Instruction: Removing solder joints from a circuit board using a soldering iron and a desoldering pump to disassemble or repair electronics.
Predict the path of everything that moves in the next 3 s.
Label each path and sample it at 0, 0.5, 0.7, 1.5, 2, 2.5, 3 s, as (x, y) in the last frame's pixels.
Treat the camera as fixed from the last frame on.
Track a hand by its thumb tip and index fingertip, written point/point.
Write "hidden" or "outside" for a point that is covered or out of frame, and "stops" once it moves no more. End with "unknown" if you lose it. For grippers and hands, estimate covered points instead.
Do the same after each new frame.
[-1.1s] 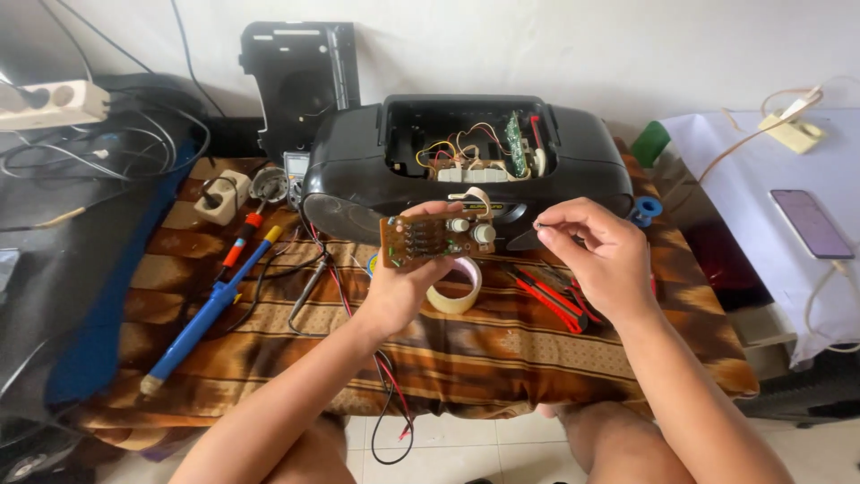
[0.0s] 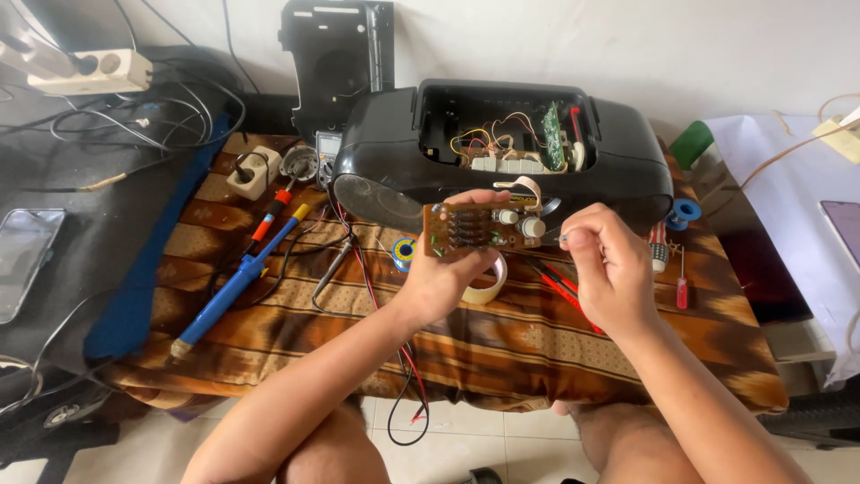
brown circuit board with knobs: (481, 226) (478, 224) (477, 223) (479, 245) (479, 240) (476, 236) (484, 241)
small electronic component: (559, 238) (545, 231) (547, 232) (542, 232) (544, 234) (535, 238) (534, 239)
left hand: (494, 252)/(489, 193) (494, 252)/(480, 192) (492, 252)/(478, 192) (492, 268)/(485, 207) (494, 265)/(486, 205) (493, 268)/(486, 205) (499, 265)/(496, 210)
right hand: (575, 228)/(561, 242) (553, 233)/(554, 229) (556, 234)/(557, 226) (545, 233)/(545, 227) (553, 237)/(552, 232) (546, 239)/(541, 232) (545, 237)/(535, 232)

